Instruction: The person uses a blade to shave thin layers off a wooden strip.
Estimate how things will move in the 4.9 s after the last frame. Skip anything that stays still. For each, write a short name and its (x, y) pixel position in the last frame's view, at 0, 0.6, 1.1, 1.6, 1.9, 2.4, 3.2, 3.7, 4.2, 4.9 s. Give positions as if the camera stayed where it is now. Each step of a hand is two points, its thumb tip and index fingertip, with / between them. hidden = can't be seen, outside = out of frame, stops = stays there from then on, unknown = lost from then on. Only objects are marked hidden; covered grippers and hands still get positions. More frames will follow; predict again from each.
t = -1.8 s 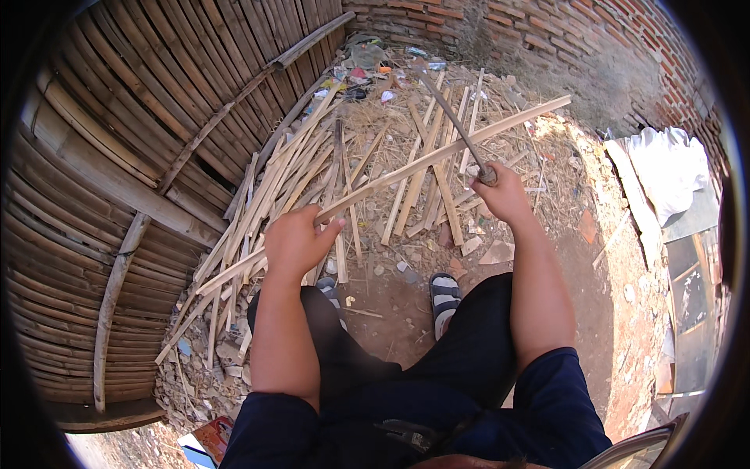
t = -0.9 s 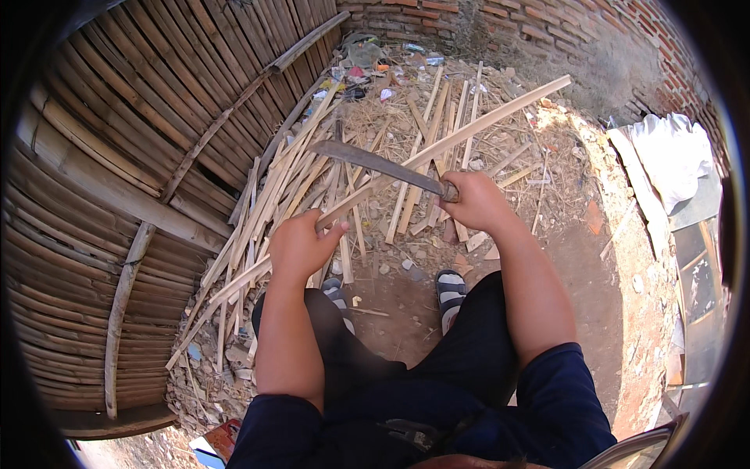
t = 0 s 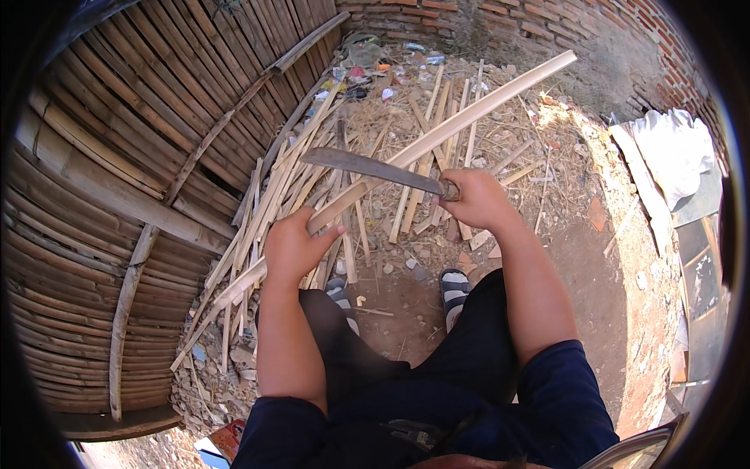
machete with dark steel blade: (381, 170) (373, 185) (451, 126) (474, 114) (414, 145) (484, 112) (460, 119) (389, 171) (480, 118) (478, 117)
right hand: (441, 201)/(445, 185) (439, 206)/(446, 193) (473, 180)/(482, 169) (483, 174)/(493, 164) (456, 195)/(462, 180) (487, 171)/(497, 163) (476, 178)/(484, 166) (444, 205)/(448, 188) (484, 172)/(494, 163) (481, 174)/(491, 165)

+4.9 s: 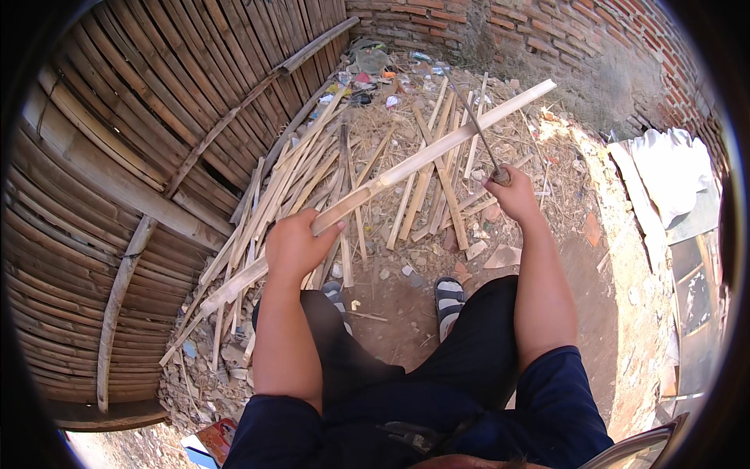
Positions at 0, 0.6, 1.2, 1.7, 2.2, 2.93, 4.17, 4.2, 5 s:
machete with dark steel blade: (478, 129) (377, 192) (424, 150) (484, 127) (391, 177) (414, 157) (446, 140) (457, 134) (459, 134)
right hand: (479, 185)/(489, 176) (436, 218)/(440, 203) (457, 199)/(463, 185) (484, 184)/(493, 178) (442, 214)/(447, 198) (452, 205)/(458, 190) (471, 197)/(477, 182) (474, 194)/(481, 180) (477, 194)/(484, 183)

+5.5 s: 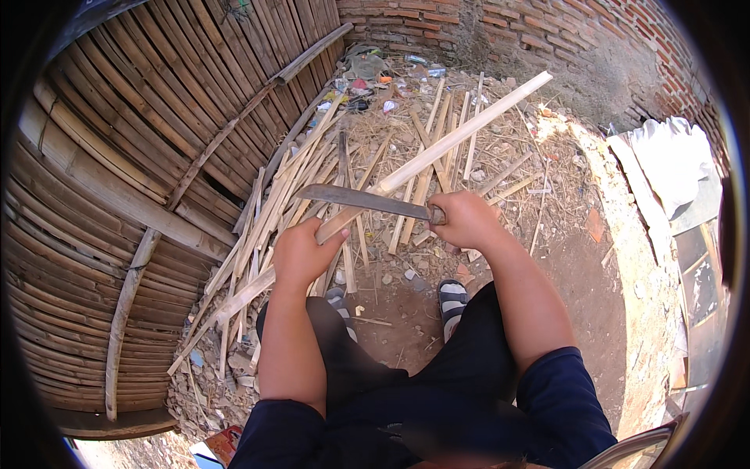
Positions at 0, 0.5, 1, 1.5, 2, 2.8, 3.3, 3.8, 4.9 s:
machete with dark steel blade: (371, 202) (458, 133) (382, 192) (428, 155) (451, 141) (439, 147) (387, 183) (422, 165) (395, 180)
right hand: (434, 226)/(436, 211) (477, 194)/(487, 183) (440, 219)/(444, 204) (465, 205)/(471, 189) (476, 199)/(483, 185) (468, 200)/(477, 187) (443, 217)/(451, 200) (455, 209)/(462, 193) (443, 217)/(448, 199)

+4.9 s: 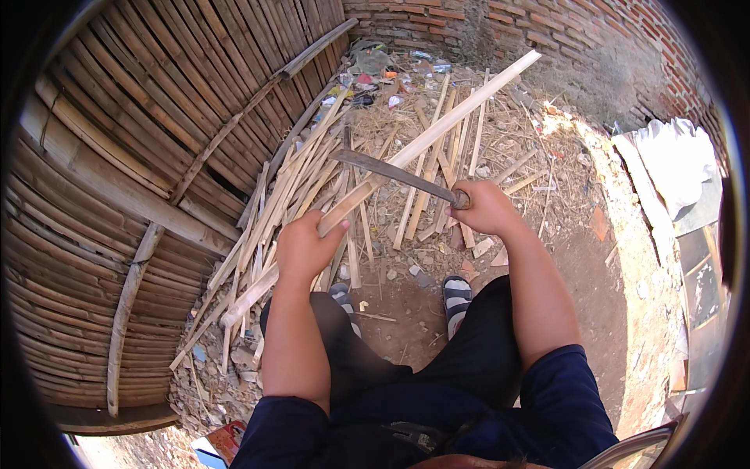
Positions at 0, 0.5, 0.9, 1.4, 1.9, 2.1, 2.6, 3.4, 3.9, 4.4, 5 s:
long pale bamboo strip: (376, 178) (375, 178) (377, 180) (376, 182) (383, 186) (385, 185) (390, 196) (384, 190) (390, 192) (384, 184) (378, 180)
machete with dark steel blade: (401, 175) (430, 153) (410, 173) (408, 172) (412, 171) (424, 160) (380, 205) (413, 160) (394, 186) (462, 130) (467, 126)
right hand: (449, 212)/(454, 194) (461, 202)/(468, 187) (453, 214)/(457, 194) (454, 213)/(459, 193) (458, 211)/(464, 194) (463, 204)/(469, 189) (442, 224)/(446, 208) (458, 201)/(465, 187) (449, 215)/(454, 200) (483, 188)/(491, 175) (482, 186)/(490, 175)

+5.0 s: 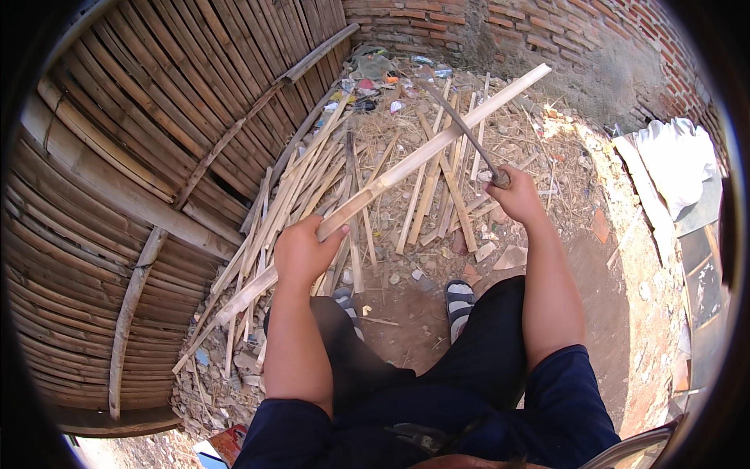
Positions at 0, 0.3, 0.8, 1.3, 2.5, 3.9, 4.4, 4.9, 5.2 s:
machete with dark steel blade: (465, 130) (421, 162) (469, 126) (379, 210) (467, 129) (483, 131) (386, 196) (448, 145) (385, 199)
right hand: (481, 190)/(489, 179) (461, 206)/(467, 193) (482, 186)/(492, 176) (440, 228)/(445, 214) (481, 188)/(491, 179) (487, 183)/(500, 172) (446, 222)/(449, 206) (471, 197)/(478, 184) (446, 223)/(449, 208)

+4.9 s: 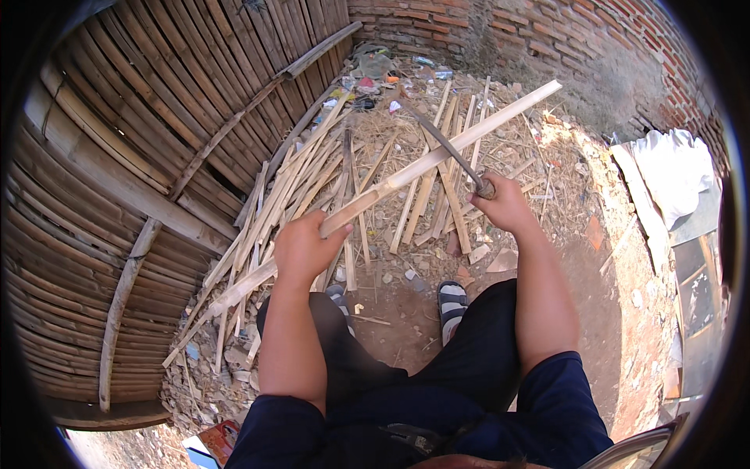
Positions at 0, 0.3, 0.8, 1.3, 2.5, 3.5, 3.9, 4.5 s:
machete with dark steel blade: (449, 147) (384, 198) (455, 140) (446, 142) (410, 167) (392, 183) (464, 136) (471, 130)
right hand: (469, 199)/(477, 186) (443, 224)/(447, 209) (473, 195)/(482, 184) (470, 196)/(477, 183) (454, 211)/(460, 195) (447, 213)/(451, 199) (480, 194)/(489, 182) (483, 191)/(493, 182)

